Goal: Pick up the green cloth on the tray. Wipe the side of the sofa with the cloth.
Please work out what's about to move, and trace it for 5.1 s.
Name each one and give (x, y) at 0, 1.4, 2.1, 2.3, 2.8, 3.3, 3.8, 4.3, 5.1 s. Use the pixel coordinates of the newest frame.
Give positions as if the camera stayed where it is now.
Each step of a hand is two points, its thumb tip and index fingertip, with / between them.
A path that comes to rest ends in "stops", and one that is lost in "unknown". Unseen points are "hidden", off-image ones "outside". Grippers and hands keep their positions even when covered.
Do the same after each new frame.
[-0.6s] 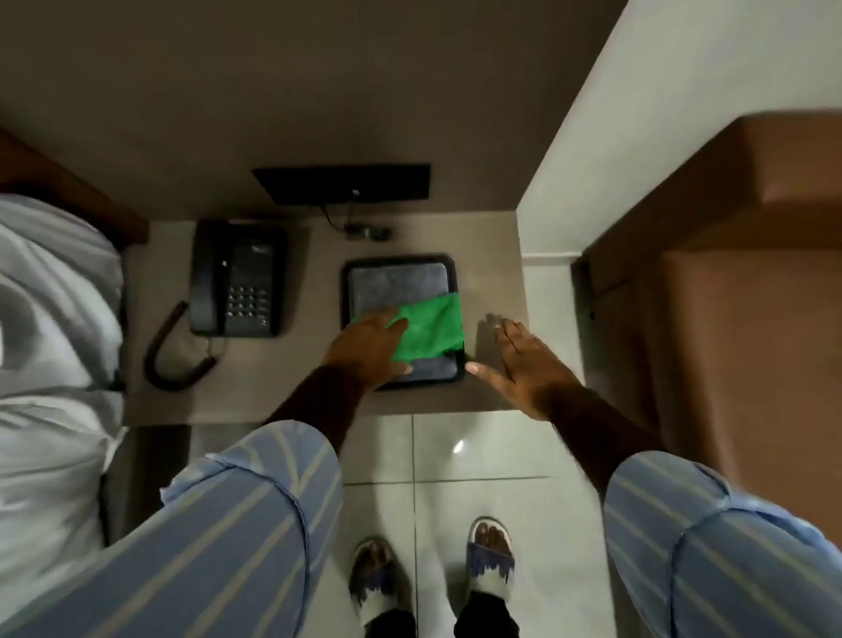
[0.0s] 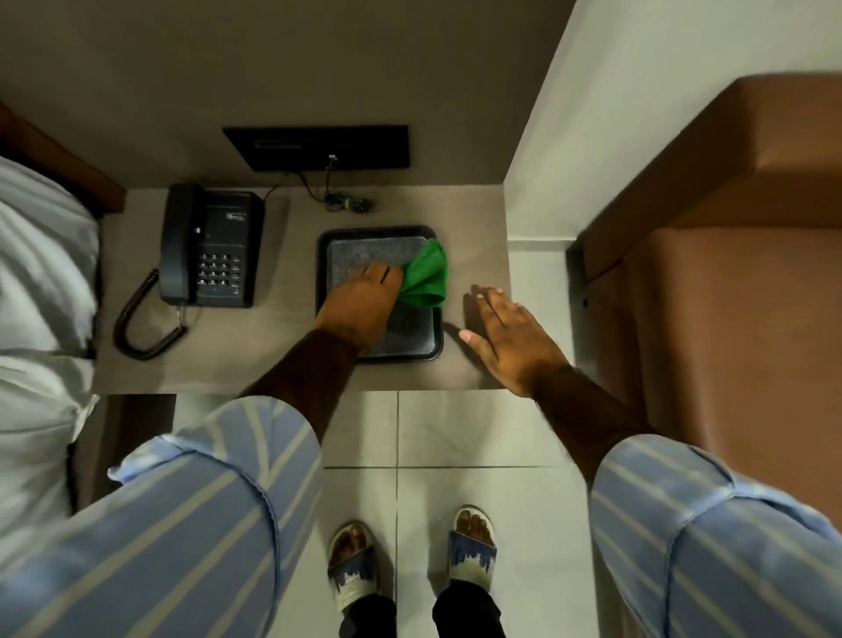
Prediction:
green cloth: (424, 278) (638, 633) (618, 570) (616, 510) (612, 525) (614, 600) outside outside (610, 589)
left hand: (380, 305)/(390, 278) outside (629, 593)/(627, 588) (628, 536)/(622, 526) (624, 549)/(621, 542) (622, 622)/(621, 614) outside outside (626, 618)/(622, 612)
right hand: (464, 332)/(481, 293) outside/(780, 596) (720, 601)/(770, 563) stops

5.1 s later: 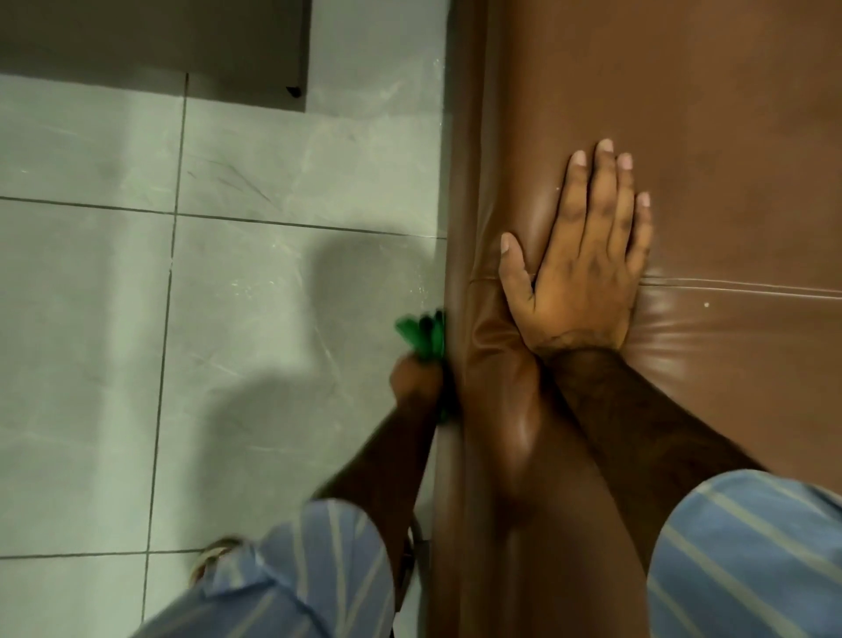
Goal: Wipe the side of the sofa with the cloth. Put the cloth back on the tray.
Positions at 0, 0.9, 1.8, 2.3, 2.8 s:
green cloth: (426, 339) (434, 305) (432, 277) (430, 388) (280, 100)
left hand: (438, 367)/(438, 368) (445, 351)/(446, 339) (447, 298)/(441, 293) (423, 428)/(436, 413) (238, 176)/(240, 158)
right hand: (518, 227)/(598, 152) (517, 226)/(598, 151) (517, 227)/(598, 152) (516, 223)/(596, 148) outside

